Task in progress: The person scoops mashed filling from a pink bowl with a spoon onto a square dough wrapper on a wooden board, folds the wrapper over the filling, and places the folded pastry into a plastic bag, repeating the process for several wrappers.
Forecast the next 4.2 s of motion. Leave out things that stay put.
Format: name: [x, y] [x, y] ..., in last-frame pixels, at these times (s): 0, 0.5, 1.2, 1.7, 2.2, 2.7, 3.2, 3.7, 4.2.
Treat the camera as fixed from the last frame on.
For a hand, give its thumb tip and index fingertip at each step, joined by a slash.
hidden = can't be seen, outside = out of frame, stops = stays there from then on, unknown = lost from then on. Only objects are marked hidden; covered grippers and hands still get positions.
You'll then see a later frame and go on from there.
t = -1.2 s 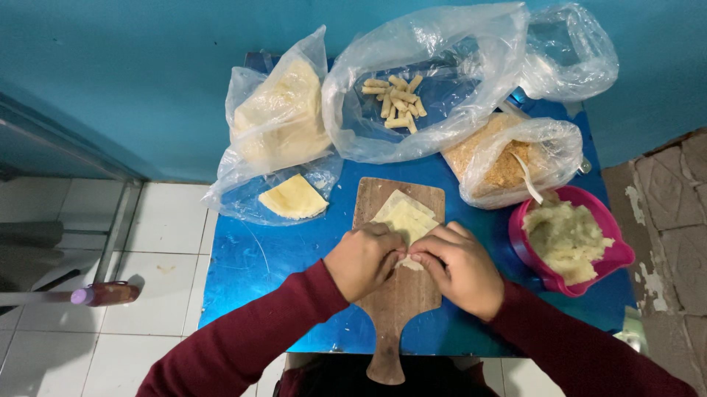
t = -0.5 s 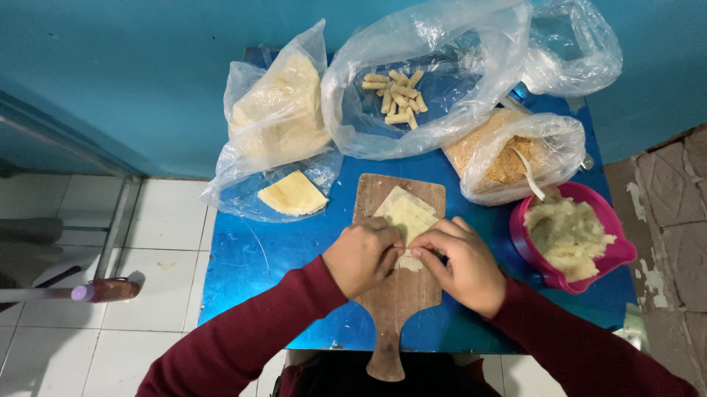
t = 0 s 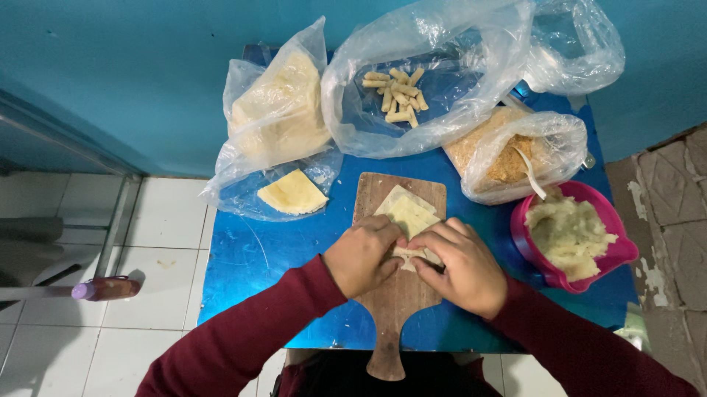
thin dough wrapper: [407, 254] [406, 249] [403, 243] hidden hidden hidden [432, 234] [407, 84] hidden
left hand: [398, 263]/[399, 244] [396, 245]/[399, 239] [401, 264]/[401, 236] [391, 293]/[405, 271] [399, 293]/[408, 274] [395, 289]/[407, 269] [415, 278]/[430, 245] [413, 89]/[415, 74] outside
right hand: [414, 264]/[412, 249] [417, 248]/[415, 244] [411, 248]/[416, 242] [412, 243]/[411, 239] [422, 256]/[408, 237] [418, 231]/[405, 208] [440, 232]/[432, 206] [502, 197]/[520, 158] [535, 138]/[529, 134]

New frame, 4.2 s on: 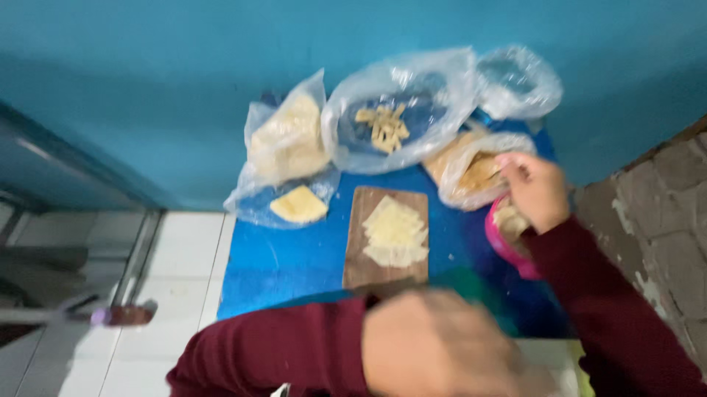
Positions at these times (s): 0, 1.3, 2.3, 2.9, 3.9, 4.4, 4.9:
white plastic spoon: hidden [413, 252] [488, 178] stops
thin dough wrapper: [394, 254] [394, 254] [398, 250] [405, 251] [400, 252] [402, 246] [399, 236]
left hand: [467, 381]/[488, 371] [378, 253]/[371, 246] [388, 254]/[386, 232] [398, 257]/[400, 235] [396, 258]/[398, 253] [398, 258]/[395, 246] [392, 245]/[391, 234]
right hand: [504, 162]/[500, 159] [439, 279]/[421, 268] [417, 248]/[395, 236] [423, 254]/[427, 247] [419, 255]/[416, 244] [416, 250]/[416, 248] [408, 244]/[416, 235]

